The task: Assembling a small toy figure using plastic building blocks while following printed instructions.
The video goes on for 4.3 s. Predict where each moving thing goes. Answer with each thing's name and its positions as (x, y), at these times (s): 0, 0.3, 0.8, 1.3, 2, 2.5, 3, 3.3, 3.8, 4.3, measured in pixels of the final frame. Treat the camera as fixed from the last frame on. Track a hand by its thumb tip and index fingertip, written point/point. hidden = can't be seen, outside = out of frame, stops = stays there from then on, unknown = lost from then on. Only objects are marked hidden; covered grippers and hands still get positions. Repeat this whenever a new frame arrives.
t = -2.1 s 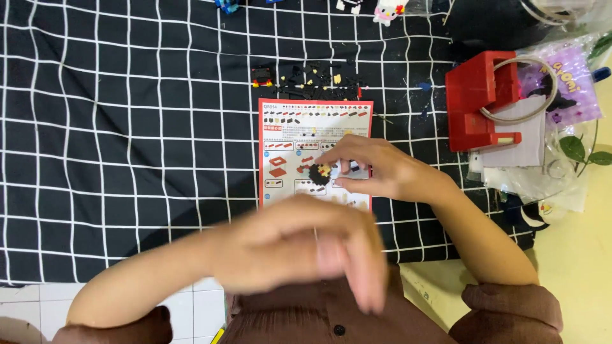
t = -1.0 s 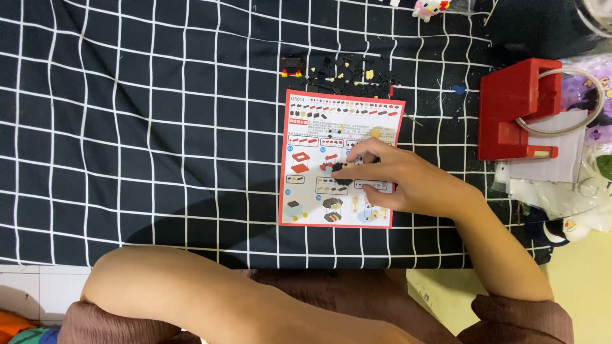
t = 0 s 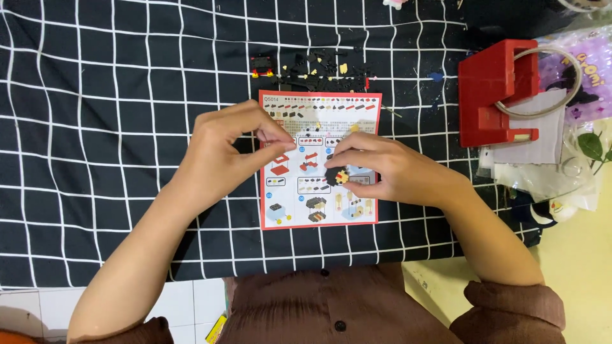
left hand: (291, 146)/(290, 142) (306, 172)/(301, 158) (321, 180)/(326, 160) (322, 182)/(326, 164) (321, 182)/(326, 167) (321, 181)/(326, 170) (322, 182)/(325, 179) (321, 185)/(323, 179) (327, 193)/(326, 175) (304, 142)/(308, 137)
right hand: (345, 188)/(326, 168) (342, 191)/(331, 169) (336, 186)/(330, 164) (341, 182)/(329, 164) (346, 174)/(330, 165) (344, 176)/(333, 168) (343, 177)/(335, 175) (344, 178)/(335, 175) (363, 137)/(356, 133) (357, 136)/(348, 132)

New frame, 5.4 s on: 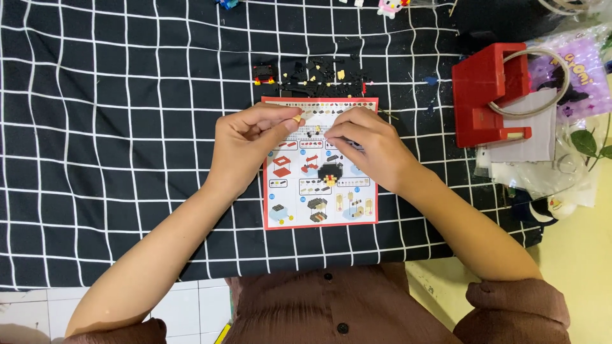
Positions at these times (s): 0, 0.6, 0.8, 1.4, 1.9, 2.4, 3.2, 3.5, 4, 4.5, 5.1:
small tan block piece: (297, 118) (293, 118) (296, 122) (317, 149) (325, 160) (327, 173) (329, 175) (331, 176) (332, 179) (333, 176) (337, 177)
left hand: (296, 122)/(299, 109) (296, 123)/(301, 109) (296, 126)/(301, 112) (315, 156)/(321, 139) (320, 166)/(324, 153) (322, 177)/(332, 170) (322, 180)/(331, 169) (325, 183)/(331, 170) (324, 185)/(332, 179) (326, 178)/(332, 172) (334, 186)/(329, 142)
right hand: (332, 137)/(327, 137) (334, 137)/(326, 136) (337, 143)/(332, 142) (337, 158)/(333, 152) (332, 163)/(330, 161) (334, 172)/(330, 176) (335, 178)/(334, 176) (339, 179)/(336, 177) (334, 181)/(332, 179) (336, 178)/(334, 172) (343, 178)/(331, 173)

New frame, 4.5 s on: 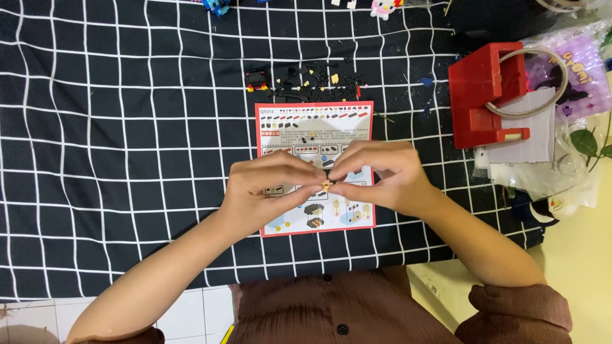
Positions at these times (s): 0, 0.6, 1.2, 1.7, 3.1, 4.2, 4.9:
small tan block piece: (326, 185) (331, 185) (354, 179) (355, 183) (351, 185) (332, 185) (332, 185)
left hand: (320, 187)/(325, 182) (328, 194)/(323, 149) (323, 198)/(330, 183) (320, 191)/(327, 184) stops
right hand: (330, 186)/(328, 181) (338, 186)/(326, 182) (359, 180)/(346, 179) (360, 185)/(351, 185) (358, 188)/(347, 189) (343, 184)/(335, 187) (346, 183)/(338, 191)

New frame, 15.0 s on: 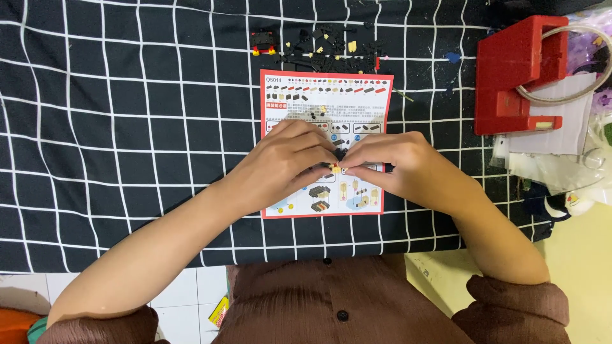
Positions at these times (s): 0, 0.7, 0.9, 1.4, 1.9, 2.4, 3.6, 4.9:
right hand: (350, 172)/(339, 172) (353, 167)/(340, 166) (353, 166)/(340, 166) (352, 167)/(339, 159) (345, 162)/(335, 158) (346, 161)/(336, 158) (348, 165)/(344, 161) (341, 169)/(335, 167)

